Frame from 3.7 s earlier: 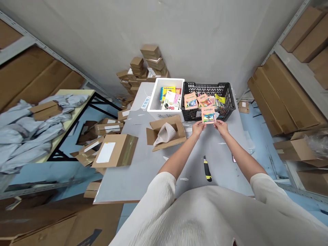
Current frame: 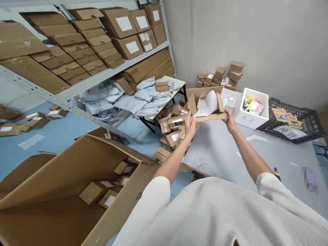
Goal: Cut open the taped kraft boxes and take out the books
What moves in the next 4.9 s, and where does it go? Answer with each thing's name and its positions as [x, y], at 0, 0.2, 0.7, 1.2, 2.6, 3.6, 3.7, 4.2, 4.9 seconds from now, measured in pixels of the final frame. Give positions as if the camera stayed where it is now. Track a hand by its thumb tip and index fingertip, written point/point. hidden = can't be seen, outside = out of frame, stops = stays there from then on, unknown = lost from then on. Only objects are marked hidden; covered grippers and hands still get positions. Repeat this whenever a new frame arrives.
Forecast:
open kraft box with white wrapping: [207, 105] [197, 104] [192, 105] stops
taped kraft box with white label: [188, 131] [188, 131] [188, 131] [193, 131] [226, 137] [234, 145] [235, 146] [237, 153] [244, 147]
left hand: [194, 115]/[191, 110] [182, 112]/[181, 109] [176, 110]/[172, 108] unknown

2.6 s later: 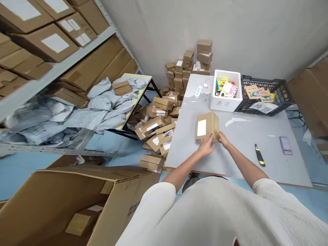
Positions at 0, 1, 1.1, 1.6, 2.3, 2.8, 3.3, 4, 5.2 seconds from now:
taped kraft box with white label: [207, 127] [220, 131] [220, 132] [224, 137] [233, 131] [233, 133] [232, 133] [232, 135] [230, 129]
left hand: [213, 145]/[214, 134] [212, 143]/[213, 134] [212, 143]/[213, 134] [212, 133]/[210, 128] [223, 128]/[217, 123] [222, 130]/[217, 125] [220, 129]/[215, 127] [224, 129]/[218, 122] [235, 132]/[234, 126]
right hand: [216, 130]/[215, 131] [222, 127]/[221, 120] [222, 127]/[221, 120] [230, 138]/[236, 133] [245, 133]/[249, 128] [244, 135]/[246, 130] [247, 133]/[246, 132] [246, 133]/[247, 129] [247, 129]/[239, 131]

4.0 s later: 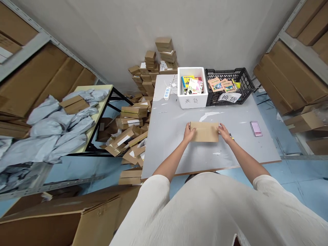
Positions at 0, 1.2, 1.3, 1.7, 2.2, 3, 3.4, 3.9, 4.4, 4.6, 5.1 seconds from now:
taped kraft box with white label: [204, 132] [198, 127] [196, 127] [189, 128] [187, 129] [217, 127] [201, 128] [197, 132] [207, 133] stops
left hand: [196, 128]/[189, 122] [204, 129]/[202, 123] [201, 128]/[199, 122] [179, 132]/[180, 124] [178, 133]/[180, 126] [215, 133]/[219, 127] [204, 130]/[201, 124] [185, 137]/[184, 131] [195, 138]/[194, 133] [196, 139]/[194, 134] [195, 139]/[196, 137]
right hand: [217, 127]/[219, 122] [213, 124]/[209, 126] [209, 125]/[205, 126] [197, 128]/[199, 125] [197, 129]/[199, 127] [229, 126]/[228, 125] [212, 128]/[211, 127] [210, 135]/[210, 131] [225, 137]/[225, 135] [232, 142]/[232, 140] [232, 146]/[234, 143]

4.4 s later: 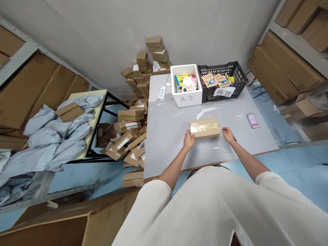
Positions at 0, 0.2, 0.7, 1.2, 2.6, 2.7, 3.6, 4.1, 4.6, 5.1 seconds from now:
black and yellow utility knife: [235, 139] [230, 133] [230, 134] [227, 119] [201, 126] [201, 126] [200, 127] [201, 127] [203, 126] [206, 125]
left hand: [193, 135]/[191, 130] [194, 136]/[192, 131] [193, 136]/[194, 133] [200, 140]/[201, 131] [201, 141]/[202, 130] [201, 141]/[202, 131] [200, 141]/[201, 131] [202, 140]/[201, 131] [202, 137]/[201, 131] [200, 137]/[202, 131]
right hand: [223, 131]/[222, 129] [229, 136]/[230, 134] [230, 140]/[232, 136] [226, 120]/[225, 122] [205, 126]/[204, 126] [205, 126]/[204, 126] [206, 126]/[205, 126] [207, 126]/[206, 126] [207, 126]/[206, 126] [210, 125]/[208, 126]

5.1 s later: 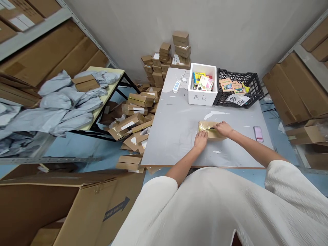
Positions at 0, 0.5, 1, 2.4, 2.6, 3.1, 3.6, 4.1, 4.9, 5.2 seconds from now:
black and yellow utility knife: [214, 127] [225, 128] [242, 132] [229, 132] [232, 135] [232, 138] [237, 139] [231, 136] [230, 135] [229, 134]
left hand: [205, 138]/[208, 132] [204, 139]/[207, 132] [210, 137]/[209, 131] [213, 140]/[214, 132] [212, 140]/[213, 132] [212, 140]/[213, 131] [213, 138]/[215, 129] [213, 129]/[215, 124] stops
right hand: [218, 129]/[216, 129] [230, 129]/[226, 129] [246, 133]/[243, 133] [230, 134]/[230, 135] [231, 137]/[232, 138] [230, 140]/[230, 141] [234, 140]/[235, 141] [232, 138]/[228, 134] stops

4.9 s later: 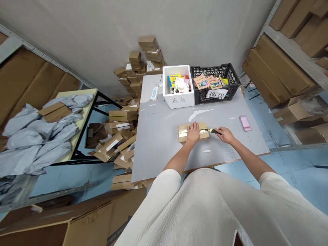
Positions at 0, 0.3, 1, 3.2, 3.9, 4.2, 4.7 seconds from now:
taped kraft box with white label: [193, 132] [194, 132] [194, 132] [191, 131] [184, 133] stops
black and yellow utility knife: [216, 131] [215, 131] [217, 129] [205, 123] [204, 130] [208, 129] [205, 131]
left hand: [198, 130]/[199, 123] [198, 130]/[199, 123] [198, 131]/[199, 123] [195, 142]/[194, 129] [190, 142]/[192, 132] stops
right hand: [216, 134]/[213, 129] [216, 133]/[213, 129] [218, 130]/[215, 127] [205, 125]/[205, 125] [206, 130]/[207, 134] [208, 132]/[208, 132] [205, 133]/[207, 133]

